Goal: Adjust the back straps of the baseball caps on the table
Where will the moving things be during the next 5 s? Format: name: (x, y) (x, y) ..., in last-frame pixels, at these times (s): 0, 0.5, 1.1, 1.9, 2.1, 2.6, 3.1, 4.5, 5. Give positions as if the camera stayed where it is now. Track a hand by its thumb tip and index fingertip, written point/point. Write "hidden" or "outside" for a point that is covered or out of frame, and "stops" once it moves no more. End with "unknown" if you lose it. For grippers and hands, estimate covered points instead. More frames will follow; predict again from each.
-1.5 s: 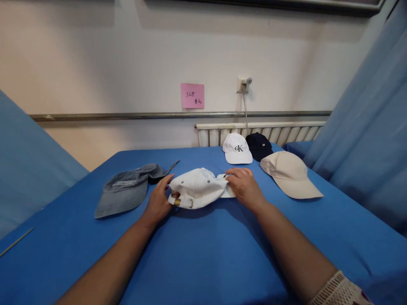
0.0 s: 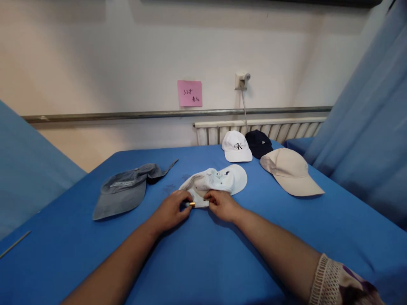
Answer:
light blue baseball cap: (214, 182) (214, 182) (217, 183) (218, 182) (216, 183) (215, 182) (204, 181) (163, 148) (124, 182)
left hand: (190, 207)/(194, 204) (194, 211)/(197, 204) (201, 213)/(200, 212) (195, 206)/(200, 200) (189, 199)/(189, 196) (170, 186)/(161, 175) (184, 184)/(194, 179) (152, 176)/(152, 169) (95, 207)/(95, 202)
right hand: (209, 204)/(202, 201) (199, 215)/(203, 206) (199, 211)/(204, 216) (203, 208)/(203, 204) (206, 208)/(205, 204) (205, 199)/(207, 195) (199, 217)/(193, 207) (222, 178)/(221, 180) (213, 189)/(213, 187)

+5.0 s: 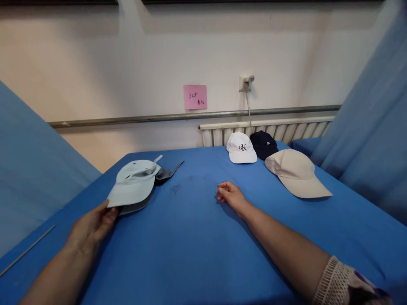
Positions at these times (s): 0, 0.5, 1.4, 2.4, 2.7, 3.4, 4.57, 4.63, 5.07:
white CK baseball cap: (240, 147) (240, 147) (211, 162) (221, 179) (224, 177) (223, 179) (202, 179) (196, 181) (181, 211)
right hand: (218, 189)/(218, 188) (240, 172)/(242, 168) (239, 172)/(240, 168) (217, 194)/(219, 199) (219, 195)/(221, 200) (214, 210)/(207, 197) (214, 207)/(212, 192) (222, 193)/(221, 181) (210, 200)/(205, 209)

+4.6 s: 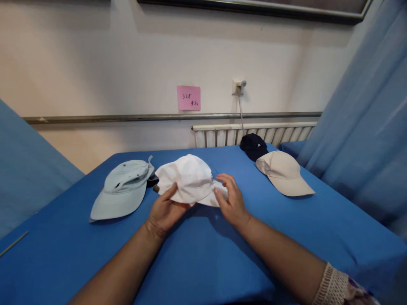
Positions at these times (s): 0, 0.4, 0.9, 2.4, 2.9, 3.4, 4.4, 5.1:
white CK baseball cap: (189, 180) (174, 211) (190, 188) (121, 184) stops
beige baseball cap: (284, 173) (284, 173) (284, 173) (284, 173) (281, 167) (214, 194) (216, 185) (217, 186)
left hand: (179, 184)/(188, 177) (159, 182)/(175, 173) (164, 179)/(183, 178) (171, 190)/(166, 181) (208, 206)/(211, 203) (181, 186)/(195, 186) (191, 197)/(188, 188) (205, 210)/(208, 211)
right hand: (215, 193)/(214, 181) (203, 200)/(198, 209) (212, 190)/(216, 194) (276, 170)/(286, 164) (293, 184)/(305, 181) (244, 172)/(244, 171) (209, 208)/(202, 200) (211, 210)/(201, 193)

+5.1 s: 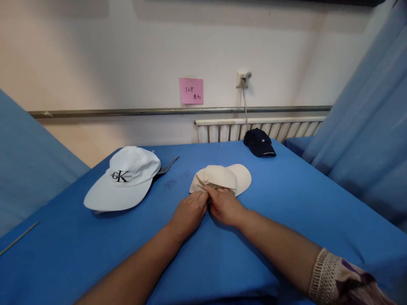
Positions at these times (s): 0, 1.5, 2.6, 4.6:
beige baseball cap: (220, 180) (221, 178) (221, 179) (193, 185)
left hand: (208, 204)/(210, 205) (196, 187)/(201, 187) (194, 188)/(200, 187) (171, 173)/(185, 171)
right hand: (213, 204)/(204, 188) (212, 200)/(204, 186) (205, 200)/(206, 192) (218, 187)/(216, 174)

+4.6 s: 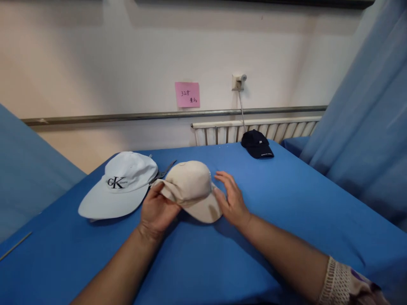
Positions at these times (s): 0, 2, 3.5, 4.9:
beige baseball cap: (191, 190) (121, 176) stops
dark navy baseball cap: (256, 144) (256, 144) (219, 181) (222, 180)
left hand: (167, 180)/(181, 177) (211, 195)/(209, 198) (197, 196)/(195, 190) (204, 199)/(205, 195)
right hand: (215, 192)/(213, 179) (249, 160)/(253, 156) (211, 199)/(208, 193) (212, 198)/(205, 193)

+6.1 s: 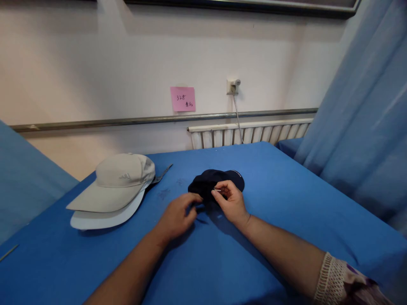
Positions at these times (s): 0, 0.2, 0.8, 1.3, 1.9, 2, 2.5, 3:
dark navy baseball cap: (214, 183) (215, 184) (162, 209) (179, 213) (212, 178) (211, 178) (114, 148) (109, 175)
left hand: (195, 210)/(203, 201) (214, 214)/(217, 211) (138, 191)/(148, 179) unknown
right hand: (214, 192)/(217, 188) (204, 216)/(202, 207) (203, 201)/(195, 205) (204, 200)/(197, 196) (229, 177)/(228, 175) (241, 173)/(241, 173) (228, 183)/(229, 180) (224, 187)/(225, 184)

